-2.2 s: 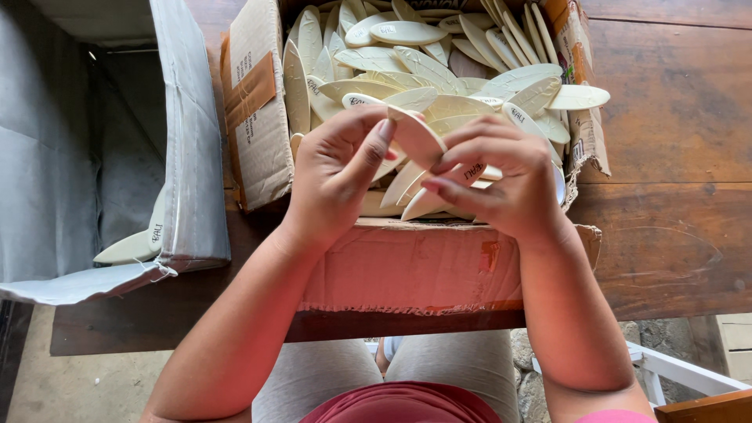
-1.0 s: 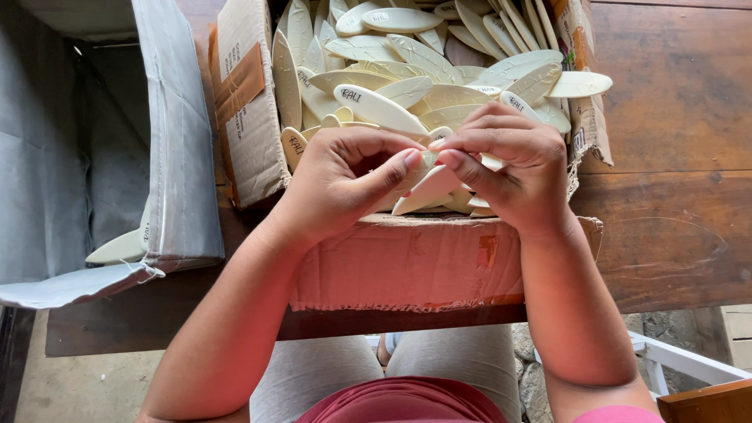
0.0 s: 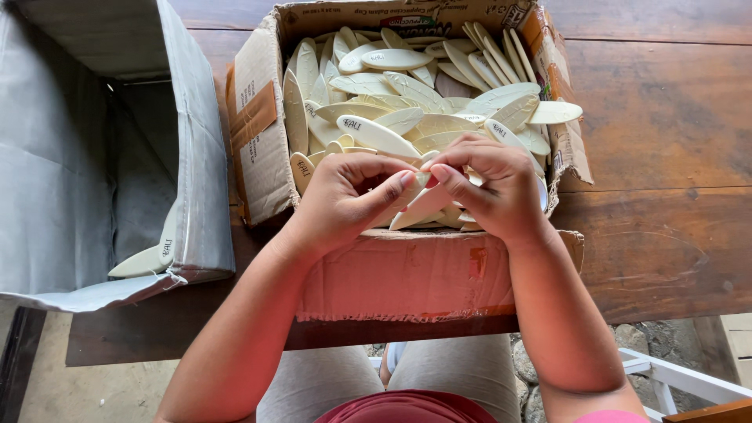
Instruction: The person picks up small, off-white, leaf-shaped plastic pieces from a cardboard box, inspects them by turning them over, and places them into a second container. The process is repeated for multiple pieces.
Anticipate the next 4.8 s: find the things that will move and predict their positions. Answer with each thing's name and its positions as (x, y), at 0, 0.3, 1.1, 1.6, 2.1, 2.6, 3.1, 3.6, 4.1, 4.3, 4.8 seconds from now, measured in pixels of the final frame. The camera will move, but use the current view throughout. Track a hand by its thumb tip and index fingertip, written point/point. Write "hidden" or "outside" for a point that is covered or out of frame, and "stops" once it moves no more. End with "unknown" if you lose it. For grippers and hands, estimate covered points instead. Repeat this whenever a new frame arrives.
off-white leaf-shaped plastic piece: (416, 183) (414, 186) (414, 185) (412, 200) (417, 164) (429, 154) (431, 159) (436, 184) (425, 197) (423, 180) (420, 170)
left hand: (412, 172)/(426, 174) (412, 173)/(425, 177) (411, 172)/(420, 164) (414, 175)/(420, 177) (407, 161)/(406, 188) (376, 159)/(416, 169) (386, 155)/(401, 189) (412, 179)/(398, 212) (413, 173)/(403, 214) (407, 163)/(405, 205) (391, 151)/(394, 197)
right hand: (434, 165)/(429, 175) (428, 177)/(432, 176) (418, 180)/(437, 195) (421, 177)/(430, 204) (470, 142)/(464, 182) (486, 134)/(475, 172) (484, 131)/(473, 177) (413, 190)/(418, 182) (420, 175)/(414, 189) (430, 163)/(414, 183) (436, 155)/(424, 179)

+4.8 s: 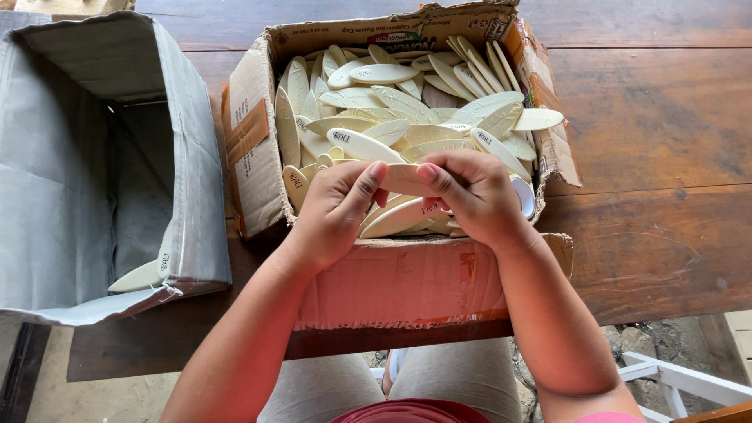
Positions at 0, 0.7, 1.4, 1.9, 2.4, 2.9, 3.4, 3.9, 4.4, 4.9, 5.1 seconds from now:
off-white leaf-shaped plastic piece: (407, 180) (403, 182) (412, 181) (417, 173) (417, 165) (414, 161) stops
left hand: (377, 162)/(383, 206) (369, 151)/(382, 203) (402, 169)/(407, 194) (388, 167)/(399, 192) (401, 190)/(402, 159) (397, 184)/(396, 151) (394, 176)/(394, 151) (390, 176)/(395, 154) stops
right hand: (422, 165)/(411, 188) (405, 183)/(403, 170) (416, 164)/(416, 160) (465, 135)/(449, 119) (415, 184)/(432, 145) (445, 152)/(435, 135) (446, 149)/(439, 127) (461, 148)/(437, 138) (471, 148)/(440, 135) (464, 158)/(438, 137) (463, 159)/(440, 134)

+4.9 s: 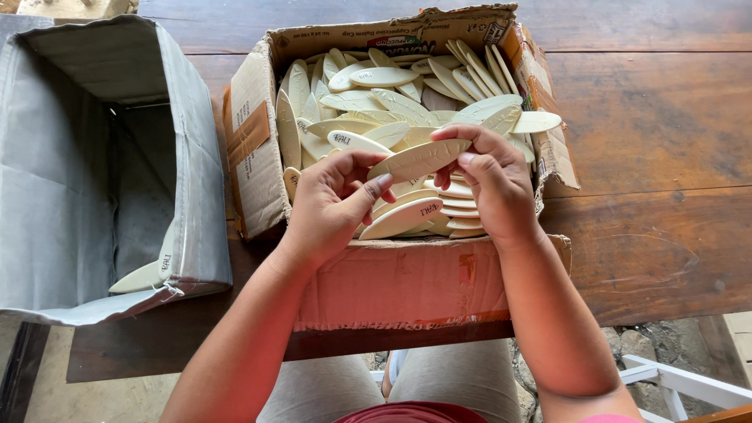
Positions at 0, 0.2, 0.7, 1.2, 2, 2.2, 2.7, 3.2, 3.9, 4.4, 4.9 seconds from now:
off-white leaf-shaped plastic piece: (419, 160) (418, 159) (419, 162) (423, 160) (424, 162) (423, 163) (419, 163) (421, 165) (422, 176) (422, 176) (409, 160)
left hand: (390, 180)/(392, 159) (389, 179)/(391, 159) (393, 182)/(395, 167) (394, 184)/(398, 178) (396, 187)/(400, 184) (397, 188)/(401, 183) (376, 178)/(398, 172) (385, 188)/(399, 177) (394, 192)/(399, 194) (394, 196)/(397, 194) (379, 183)/(390, 190)
right hand: (464, 159)/(437, 139) (463, 160)/(440, 136) (469, 150)/(440, 139) (463, 154)/(437, 138) (475, 144)/(440, 135) (476, 140)/(440, 134) (473, 137)/(442, 134) (474, 138)/(444, 137) (465, 144)/(436, 145) stops

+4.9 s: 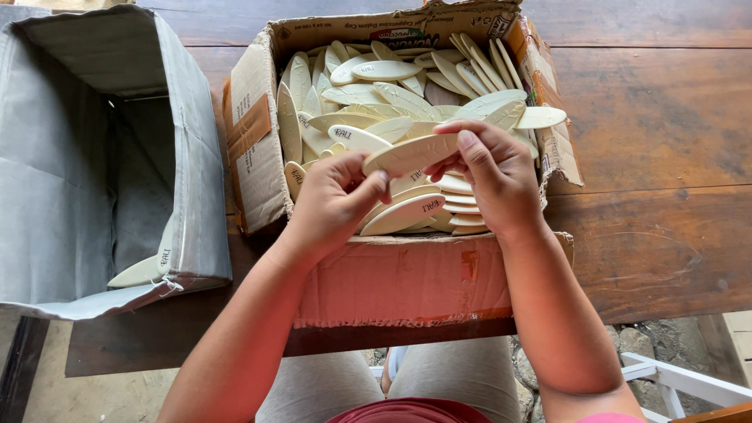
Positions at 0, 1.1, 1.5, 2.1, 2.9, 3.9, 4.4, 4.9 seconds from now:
off-white leaf-shaped plastic piece: (411, 155) (389, 153) (392, 151) (394, 156) (410, 178) (401, 166) (412, 163) (414, 163)
left hand: (381, 178)/(392, 185) (364, 160)/(372, 168) (356, 151)/(375, 165) (352, 151)/(376, 159) (380, 177)/(398, 178) (386, 189)/(399, 174) (387, 171)/(390, 205) (396, 168)/(398, 200)
right hand: (470, 135)/(442, 131) (439, 161)/(419, 157) (441, 158)/(423, 153) (442, 161)/(424, 156) (448, 161)/(434, 153) (447, 156)/(432, 151) (430, 174)/(424, 151) (434, 173)/(429, 154)

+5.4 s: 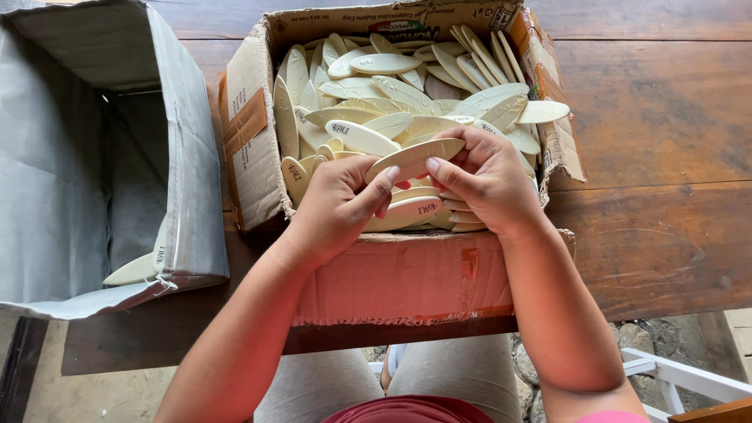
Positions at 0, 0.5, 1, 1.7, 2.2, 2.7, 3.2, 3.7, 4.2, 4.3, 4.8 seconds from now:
off-white leaf-shaped plastic piece: (415, 160) (417, 162) (422, 165) (418, 161) (418, 168) (416, 165) (412, 160) (415, 164) (417, 165) (417, 166) (400, 168)
left hand: (399, 164)/(397, 199) (402, 168)/(390, 207) (403, 175)/(387, 208) (396, 172)/(385, 206) (404, 169)/(389, 205) (394, 168)/(379, 203) (389, 168)/(380, 201) (394, 169)/(401, 194) (401, 166)/(393, 200) (399, 167)/(390, 200) (380, 155)/(381, 182)
right hand: (431, 170)/(429, 152) (430, 174)/(432, 155) (430, 166)/(432, 155) (431, 167)/(429, 149) (437, 163)/(428, 152) (439, 164)/(424, 149) (443, 169)/(425, 141) (439, 170)/(428, 146) (439, 167)/(426, 147) (445, 163)/(428, 146) (428, 179)/(421, 162)

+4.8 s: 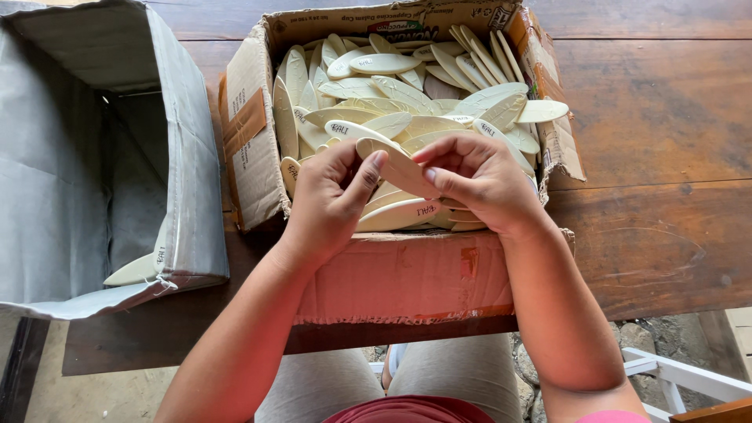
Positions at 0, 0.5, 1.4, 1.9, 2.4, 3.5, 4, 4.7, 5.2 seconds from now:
off-white leaf-shaped plastic piece: (398, 168) (399, 169) (395, 161) (397, 158) (399, 157) (393, 153) (387, 157) (414, 150) (413, 158)
left hand: (378, 155)/(379, 181) (385, 154)/(383, 183) (379, 151)/(383, 175) (378, 152)/(385, 172) (379, 154)/(384, 175) (370, 140)/(369, 173) (335, 131)/(346, 179) (390, 168)/(398, 149) (385, 161)/(395, 143)
right hand: (427, 179)/(419, 161) (426, 180)/(422, 160) (429, 189)/(419, 151) (432, 183)/(427, 141) (432, 174)/(427, 145) (440, 167)/(431, 139) (431, 165)/(425, 147) (447, 142)/(452, 124) (440, 144)/(449, 122)

